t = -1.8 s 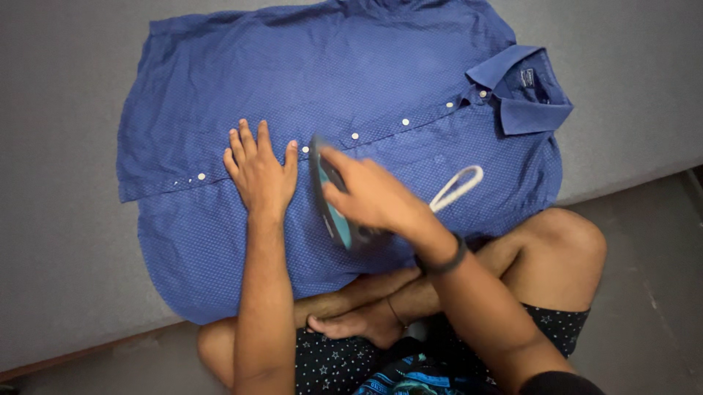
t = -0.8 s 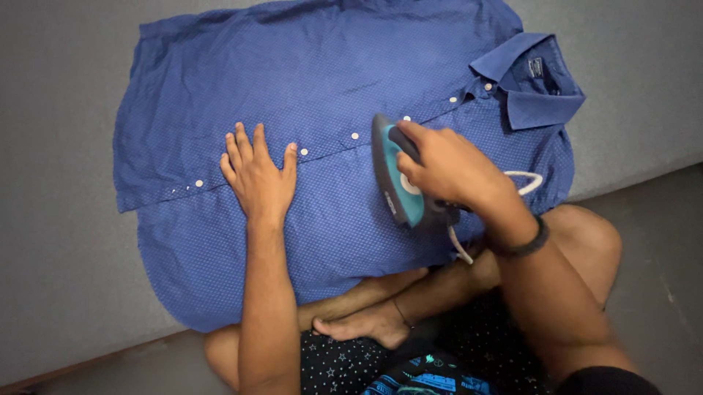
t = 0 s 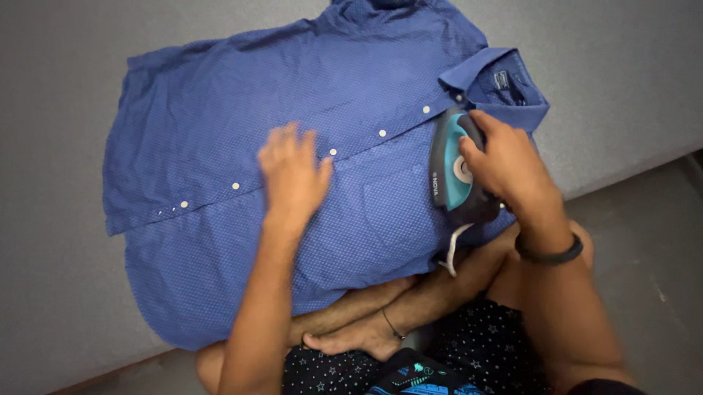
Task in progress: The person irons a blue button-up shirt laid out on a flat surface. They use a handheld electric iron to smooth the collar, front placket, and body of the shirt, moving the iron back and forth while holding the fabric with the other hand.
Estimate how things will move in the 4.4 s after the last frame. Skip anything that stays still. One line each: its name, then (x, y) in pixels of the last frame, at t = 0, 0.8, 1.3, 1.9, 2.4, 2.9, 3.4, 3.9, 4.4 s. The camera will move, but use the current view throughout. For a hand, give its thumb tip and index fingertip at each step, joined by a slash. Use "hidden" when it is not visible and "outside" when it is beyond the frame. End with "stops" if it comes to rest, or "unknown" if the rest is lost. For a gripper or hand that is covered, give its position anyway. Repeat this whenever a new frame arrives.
teal and dark grey corded iron: (460, 167) (462, 156) (478, 152) (477, 158) (471, 151) (466, 135) (457, 125) stops
left hand: (327, 160)/(310, 132) (429, 104)/(432, 63) (442, 114)/(441, 92) (456, 101)/(450, 96) (424, 100)/(419, 41) (421, 86)/(421, 49) (419, 103)/(415, 76) (423, 109)/(413, 76) (418, 108)/(409, 75)
right hand: (463, 141)/(474, 111) (468, 143)/(480, 106) (485, 139)/(491, 102) (482, 150)/(493, 114) (476, 136)/(478, 104) (465, 113)/(459, 87) (456, 107)/(452, 84) (470, 107)/(458, 86) (463, 103)/(453, 82)

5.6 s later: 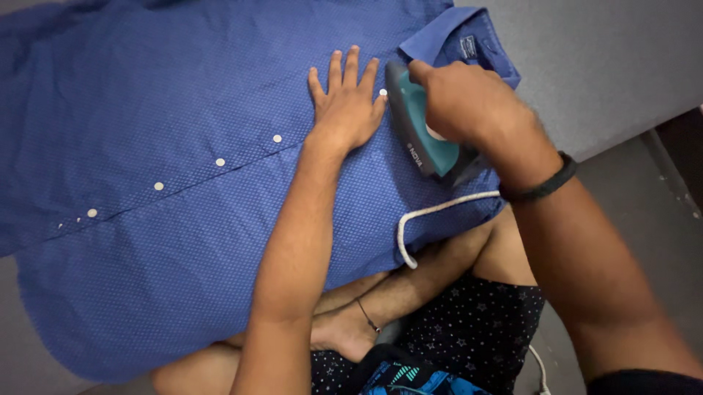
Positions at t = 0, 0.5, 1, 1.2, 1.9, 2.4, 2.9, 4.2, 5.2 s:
teal and dark grey corded iron: (428, 126) (429, 126) (431, 132) (428, 133) (427, 131) (433, 133) (432, 127) (434, 135) (391, 149)
left hand: (384, 98)/(372, 58) (386, 101)/(375, 62) (366, 117)/(328, 70) (283, 126)/(231, 87) (132, 154)/(67, 146) (123, 160)/(52, 152) stops
right hand: (439, 97)/(418, 71) (440, 97)/(422, 77) (441, 103)/(423, 79) (441, 107)/(422, 81) (439, 110)/(416, 81) (445, 108)/(420, 75) (448, 107)/(421, 73) (446, 111)/(425, 78) (405, 131)/(369, 88)

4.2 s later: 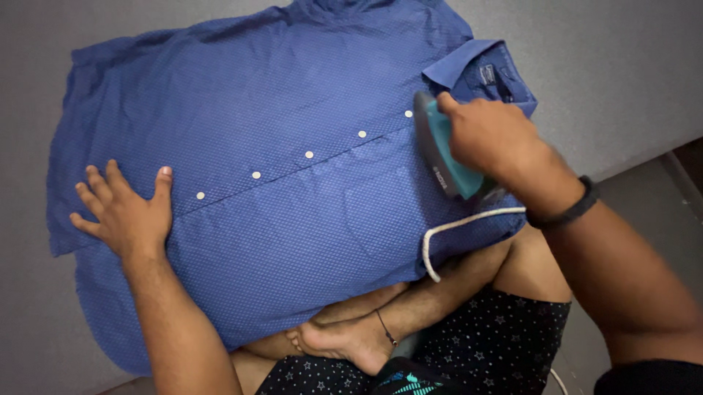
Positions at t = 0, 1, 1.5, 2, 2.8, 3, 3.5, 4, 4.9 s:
teal and dark grey corded iron: (453, 149) (411, 162) (422, 175) (369, 143) (281, 95) (272, 84) (249, 89) (196, 137) (271, 51)
left hand: (167, 171)/(108, 165) (170, 172)/(108, 164) (172, 174)/(110, 165) (171, 174)/(108, 164) (163, 178)/(96, 171) (161, 179)/(93, 171) (158, 179)/(91, 174) (133, 181)/(85, 172) (138, 183)/(79, 172)
right hand: (464, 127)/(443, 96) (424, 145)/(390, 106) (438, 158)/(413, 120) (370, 118)/(363, 91) (262, 107)/(261, 75) (251, 99)/(246, 71) (232, 99)/(229, 61) (174, 151)/(155, 130) (250, 61)/(237, 27)

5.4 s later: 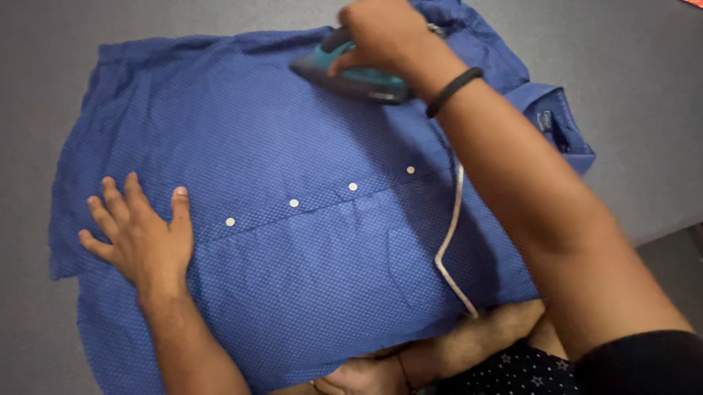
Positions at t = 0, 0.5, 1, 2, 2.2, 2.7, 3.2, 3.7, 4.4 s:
teal and dark grey corded iron: (357, 71) (218, 70) (177, 94) (309, 109) (321, 106) (329, 108) (355, 136) (382, 228) (386, 216)
left hand: (181, 191)/(127, 177) (175, 196)/(115, 180) (161, 196)/(111, 183) (181, 199)/(124, 192) (181, 200)/(122, 189) (435, 271)/(423, 275) outside (319, 188)/(290, 155) (318, 187)/(283, 148)
right hand: (337, 71)/(352, 37) (185, 74)/(176, 36) (144, 103)/(130, 51) (277, 110)/(280, 79) (303, 109)/(296, 80) (307, 77)/(308, 57) (337, 103)/(335, 98) (376, 189)/(371, 172) (377, 179)/(378, 165)

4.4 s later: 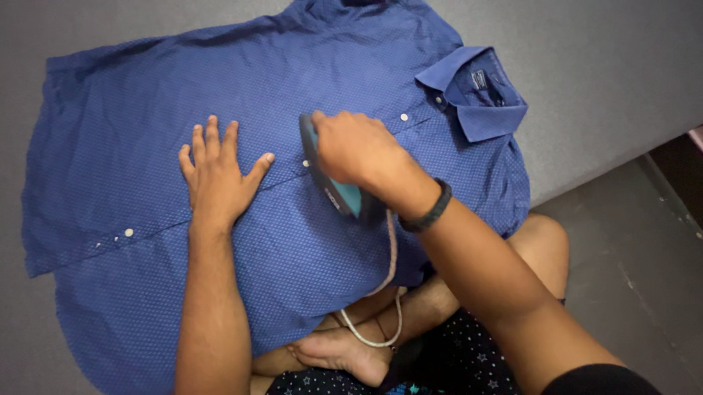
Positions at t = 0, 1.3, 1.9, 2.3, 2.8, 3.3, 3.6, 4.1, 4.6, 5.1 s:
teal and dark grey corded iron: (338, 172) (382, 98) (362, 81) (335, 84) (289, 111) (267, 109) (261, 111) (257, 118) (236, 119) (222, 140)
right hand: (323, 137)/(324, 125) (369, 72)/(367, 49) (341, 59)/(343, 32) (315, 79)/(318, 51) (280, 125)/(278, 83) (252, 127)/(255, 83) (250, 128)/(249, 86) (248, 135)/(239, 93) (221, 137)/(222, 94) (217, 155)/(206, 112)

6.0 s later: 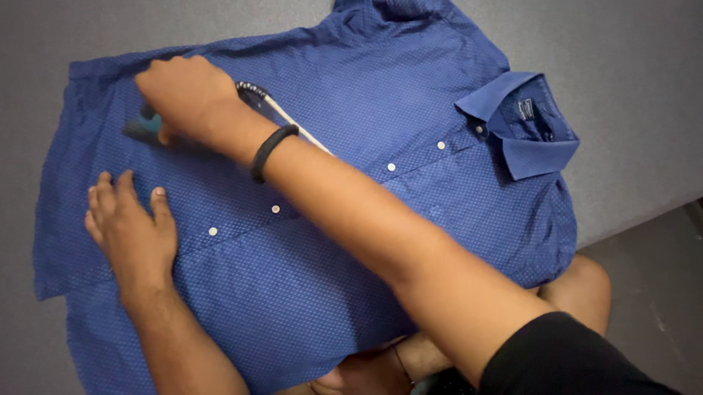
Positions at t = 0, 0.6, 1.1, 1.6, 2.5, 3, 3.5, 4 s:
teal and dark grey corded iron: (188, 124) (214, 114) (328, 108) (385, 100) (375, 148) (349, 161) (274, 185) (221, 171)
right hand: (171, 139)/(153, 108) (198, 117)/(187, 88) (296, 95)/(304, 65) (365, 107)/(384, 68) (365, 163)/(375, 122) (339, 176)/(348, 137) (262, 203)/(269, 159) (204, 190)/(213, 145)

